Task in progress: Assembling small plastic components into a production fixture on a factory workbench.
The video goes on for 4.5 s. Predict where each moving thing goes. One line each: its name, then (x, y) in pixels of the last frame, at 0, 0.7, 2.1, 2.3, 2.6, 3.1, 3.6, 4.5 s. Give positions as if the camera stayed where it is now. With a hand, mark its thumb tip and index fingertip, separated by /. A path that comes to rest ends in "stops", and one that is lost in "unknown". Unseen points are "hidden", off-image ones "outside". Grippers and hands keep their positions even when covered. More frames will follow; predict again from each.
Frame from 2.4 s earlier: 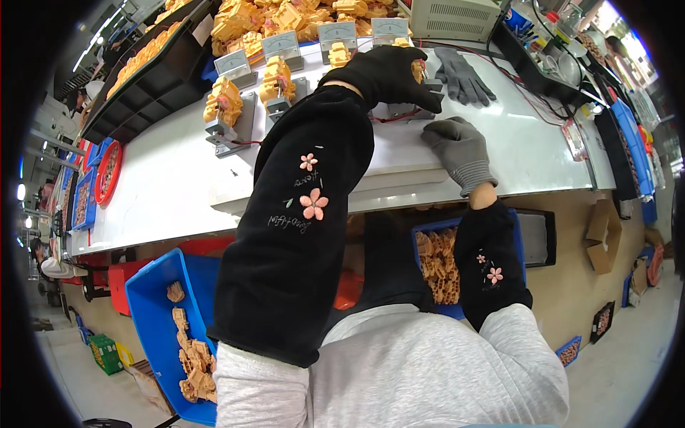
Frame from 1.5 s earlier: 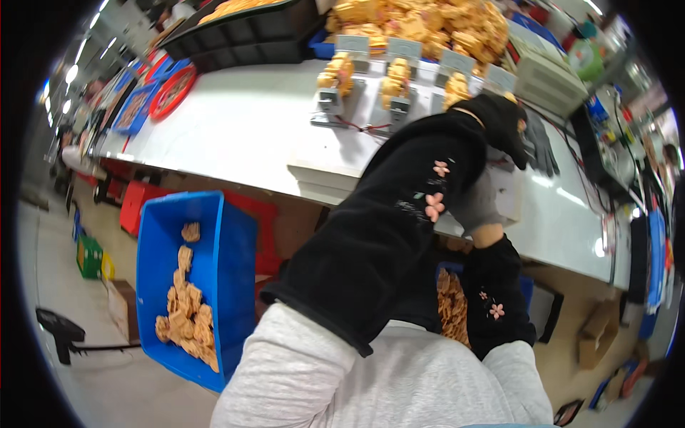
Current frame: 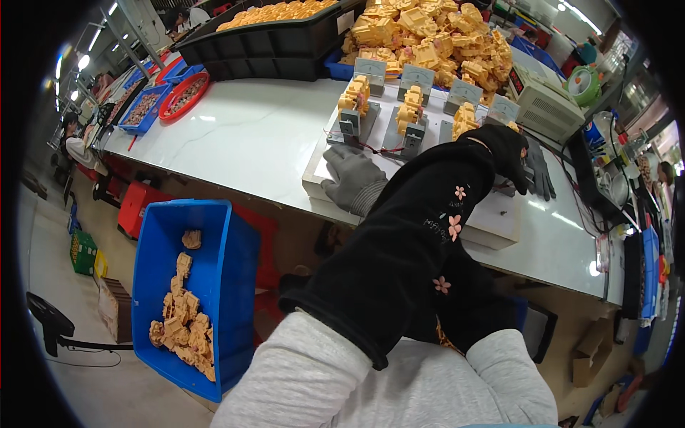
right hand: (330, 181)/(328, 158) (325, 249)/(315, 237) (526, 234)/(527, 226) unknown

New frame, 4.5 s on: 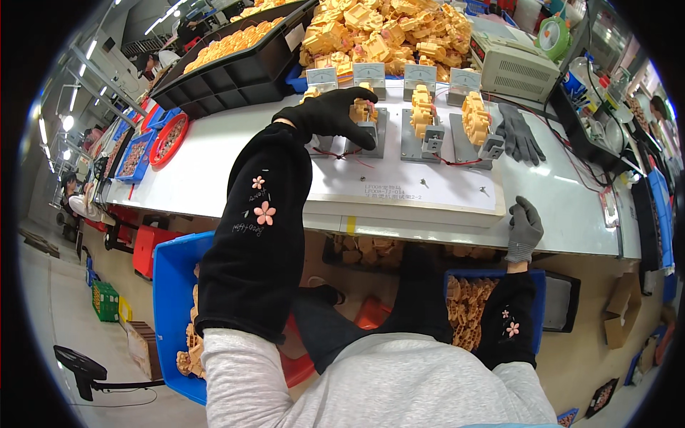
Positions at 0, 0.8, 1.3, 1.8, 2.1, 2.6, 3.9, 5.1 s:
left hand: (364, 144)/(375, 104) (378, 145)/(361, 97) (371, 145)/(373, 107) (365, 133)/(374, 101) (372, 115)/(374, 102) (370, 140)/(376, 103) (372, 97)/(374, 110) (375, 116)/(376, 103)
right hand: (518, 206)/(517, 198) (519, 207)/(519, 198) (518, 207)/(518, 198) (517, 206)/(517, 198) (516, 207)/(516, 199) (516, 207)/(517, 198) (490, 176)/(497, 164) (370, 136)/(383, 122)

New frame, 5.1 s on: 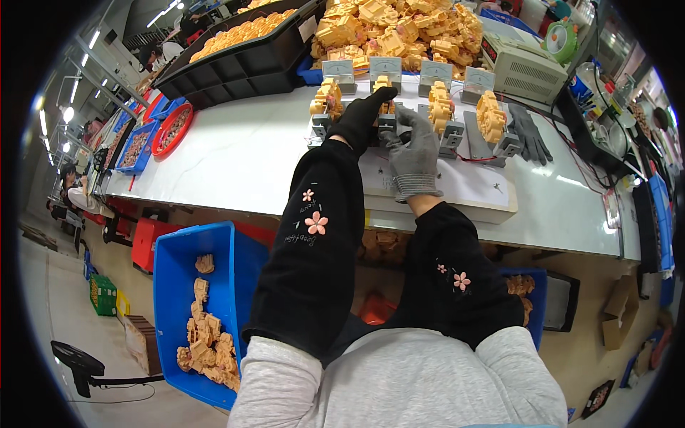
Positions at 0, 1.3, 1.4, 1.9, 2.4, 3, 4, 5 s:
left hand: (392, 109)/(392, 97) (438, 124)/(421, 66) (489, 149)/(473, 91) (512, 160)/(495, 113) (510, 159)/(496, 115) (509, 157)/(494, 114) (509, 159)/(494, 114) (473, 175)/(487, 135)
right hand: (388, 129)/(402, 116) (512, 161)/(524, 147) (503, 157)/(514, 143) (497, 161)/(501, 146) (490, 159)/(496, 141) (488, 159)/(495, 142) (492, 159)/(497, 143) (500, 160)/(513, 141)

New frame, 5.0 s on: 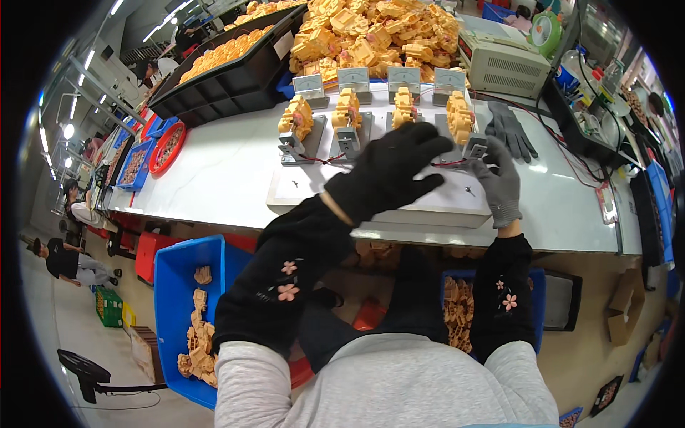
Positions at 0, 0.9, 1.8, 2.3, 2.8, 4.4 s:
left hand: (436, 180)/(446, 137) (357, 150)/(358, 112) (352, 138)/(359, 111) (347, 105)/(361, 104) (348, 108)/(360, 105) (340, 108)/(351, 105)
right hand: (474, 161)/(488, 140) (408, 188)/(406, 177) (384, 180)/(384, 168) (345, 149)/(351, 139) (351, 146)/(356, 138) (339, 151)/(345, 141)

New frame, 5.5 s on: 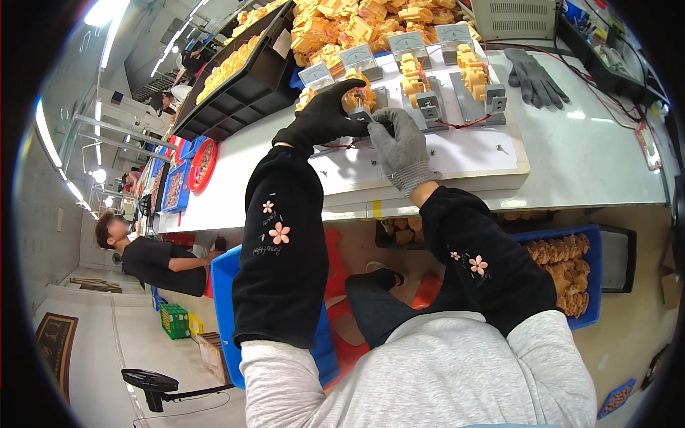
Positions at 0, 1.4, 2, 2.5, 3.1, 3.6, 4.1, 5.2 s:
left hand: (368, 130)/(364, 89) (364, 134)/(368, 83) (369, 135)/(363, 82) (374, 129)/(370, 86) (371, 130)/(368, 87) (376, 129)/(372, 86) (338, 126)/(327, 93) (510, 147)/(513, 102)
right hand: (373, 124)/(378, 119) (376, 153)/(370, 154) (371, 158)/(363, 155) (374, 159)/(366, 155) (376, 159)/(368, 156) (378, 158)/(370, 156) (372, 175)/(366, 174) (479, 77)/(468, 49)

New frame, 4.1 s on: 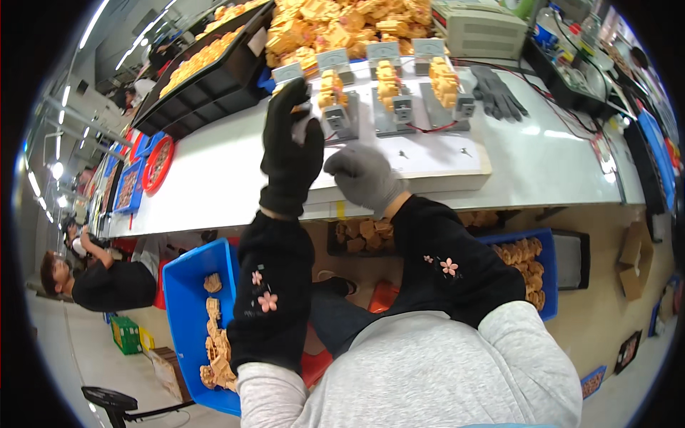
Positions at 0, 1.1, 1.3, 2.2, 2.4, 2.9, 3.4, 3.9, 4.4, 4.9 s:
yellow plastic toy gearbox: (443, 83) (436, 75) (431, 2) outside outside outside outside hidden hidden hidden
yellow plastic toy gearbox: (387, 86) (387, 86) (387, 86) outside outside outside outside hidden hidden hidden
left hand: (311, 121)/(306, 86) (473, 150)/(479, 110) (465, 147)/(471, 110) (423, 146)/(407, 112) (426, 184)/(422, 143) (309, 163)/(306, 140) (297, 150)/(293, 126) (293, 142)/(289, 116) (338, 168)/(330, 137) (353, 162)/(342, 124)
right hand: (338, 173)/(333, 172) (447, 87)/(439, 60) (440, 18)/outside outside outside outside outside outside (339, 39)/(328, 33) (332, 112)/(338, 81)

